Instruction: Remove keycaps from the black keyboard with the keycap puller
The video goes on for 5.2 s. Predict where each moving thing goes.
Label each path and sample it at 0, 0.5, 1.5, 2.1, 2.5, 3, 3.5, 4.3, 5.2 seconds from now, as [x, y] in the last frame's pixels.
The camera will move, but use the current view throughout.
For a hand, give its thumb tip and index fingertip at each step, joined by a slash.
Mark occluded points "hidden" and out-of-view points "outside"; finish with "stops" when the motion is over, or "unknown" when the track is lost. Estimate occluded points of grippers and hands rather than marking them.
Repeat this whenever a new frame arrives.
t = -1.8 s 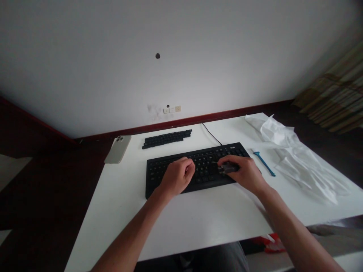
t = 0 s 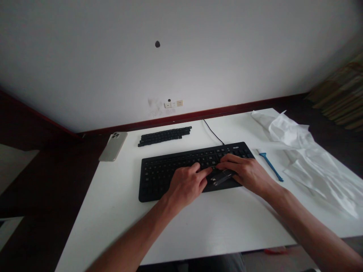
black keycap puller: [223, 177] [260, 146] [244, 147] [235, 148] [232, 153] [240, 148] [236, 150] [232, 154] [250, 143]
right hand: [237, 171]/[218, 168] [243, 150]/[236, 151] [222, 161]/[222, 156] [219, 162]/[218, 161] [217, 163]/[217, 164] [217, 159]/[219, 160] [214, 165]/[214, 161] [213, 167]/[212, 165] [227, 139]/[218, 151]

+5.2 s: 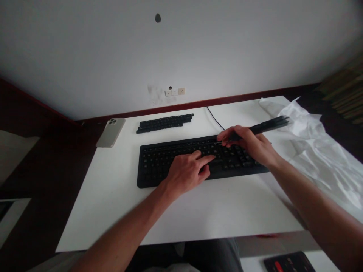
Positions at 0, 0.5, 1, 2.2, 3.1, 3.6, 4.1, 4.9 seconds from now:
black keycap puller: [258, 128] [249, 136] [248, 145] [234, 139] [232, 144] [230, 146] [230, 143] [235, 142]
right hand: [233, 124]/[221, 139] [224, 132]/[220, 135] [222, 146]/[218, 142] [210, 147]/[217, 153] [209, 146]/[218, 155] [210, 145]/[220, 155] [212, 144]/[221, 154] [212, 151]/[226, 158]

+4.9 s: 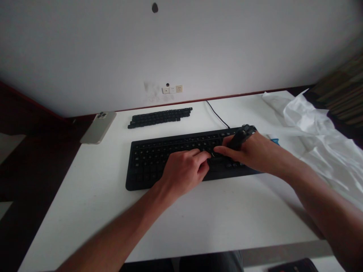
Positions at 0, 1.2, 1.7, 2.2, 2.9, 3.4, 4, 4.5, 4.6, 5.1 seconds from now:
black keycap puller: [240, 137] [235, 132] [244, 125] [237, 126] [241, 129] [248, 128] [246, 115] [248, 121] [247, 121] [237, 127]
left hand: [203, 161]/[209, 159] [208, 160]/[212, 155] [208, 161]/[212, 159] [207, 160]/[211, 159] [207, 160]/[215, 152] [215, 164]/[218, 163] [216, 167]/[216, 153] [215, 166]/[215, 157] [213, 163]/[213, 154] [210, 161]/[207, 150]
right hand: [214, 147]/[230, 155] [211, 139]/[217, 152] [217, 134]/[224, 148] [214, 138]/[223, 150] [214, 135]/[216, 149] [224, 129]/[209, 154] [223, 120]/[225, 143] [220, 129]/[224, 148] [218, 131]/[222, 149] [215, 138]/[220, 151]

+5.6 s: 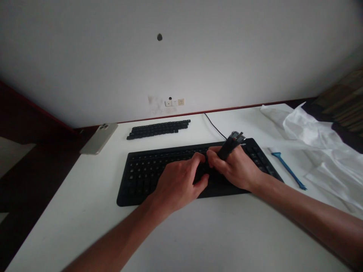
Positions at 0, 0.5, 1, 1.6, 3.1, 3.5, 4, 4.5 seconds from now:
black keycap puller: [230, 145] [233, 149] [255, 135] [252, 136] [254, 149] [259, 147] [265, 144] [265, 135]
left hand: [206, 175]/[204, 165] [206, 176]/[205, 165] [207, 177]/[212, 171] [206, 176]/[212, 170] [195, 167]/[195, 164] [188, 164]/[195, 157] [196, 171]/[197, 155] [200, 173]/[195, 157]
right hand: [208, 155]/[216, 167] [210, 154]/[218, 167] [223, 139]/[226, 155] [220, 146]/[227, 162] [224, 136]/[217, 140] [233, 132]/[222, 136] [238, 128]/[227, 136] [247, 125]/[231, 136]

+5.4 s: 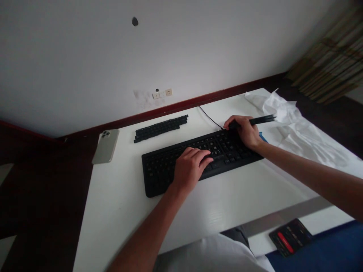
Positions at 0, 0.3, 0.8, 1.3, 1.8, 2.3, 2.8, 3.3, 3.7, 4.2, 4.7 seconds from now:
black keycap puller: [252, 122] [254, 126] [258, 126] [170, 151] [172, 146] [188, 128] [188, 124] [186, 125] [188, 123] [190, 126] [193, 126]
wide black keycap: [205, 153] [206, 153] [165, 145] [160, 146] [166, 138] hidden hidden hidden hidden hidden hidden
left hand: [212, 160]/[211, 154] [207, 157]/[209, 147] [164, 146]/[167, 142] [156, 148]/[156, 145] [156, 147]/[156, 144] [154, 147]/[156, 144] [154, 147]/[156, 144] [154, 147]/[157, 145] [153, 147]/[156, 145] [148, 145]/[152, 143] [136, 144]/[142, 148]
right hand: [235, 116]/[227, 129] [235, 116]/[225, 129] [238, 119]/[232, 123] [171, 146]/[163, 142] [176, 140]/[167, 135] [191, 128]/[186, 124] [189, 126]/[191, 123] [187, 126]/[190, 126] [186, 124]/[191, 124] [190, 125]/[191, 127] [191, 126]/[192, 127]

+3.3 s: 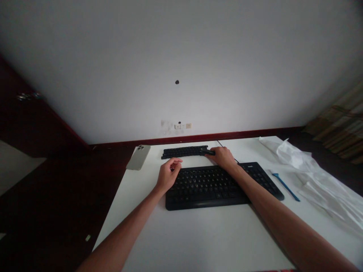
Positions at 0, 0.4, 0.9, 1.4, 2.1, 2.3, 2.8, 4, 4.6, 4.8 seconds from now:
black keycap puller: [208, 152] [211, 151] [212, 153] [215, 153] [231, 142] [249, 147] [247, 152] stops
small blue brush: [286, 187] [286, 187] [286, 187] [286, 187] [286, 187] [286, 187] [286, 187] [182, 177] [184, 169] [186, 171]
left hand: [181, 164]/[183, 163] [180, 163]/[182, 162] [177, 161]/[179, 161] [169, 158]/[170, 163] [163, 155]/[159, 164] [164, 155]/[162, 163] [165, 156]/[165, 163] [168, 159]/[168, 166] stops
right hand: [207, 154]/[210, 155] [207, 152]/[211, 153] [211, 154]/[211, 156] [211, 154]/[212, 156] [229, 144]/[229, 142] [248, 149]/[246, 148] [274, 160]/[276, 161] [189, 178]/[180, 177] [189, 173]/[185, 172] [189, 173]/[184, 173]

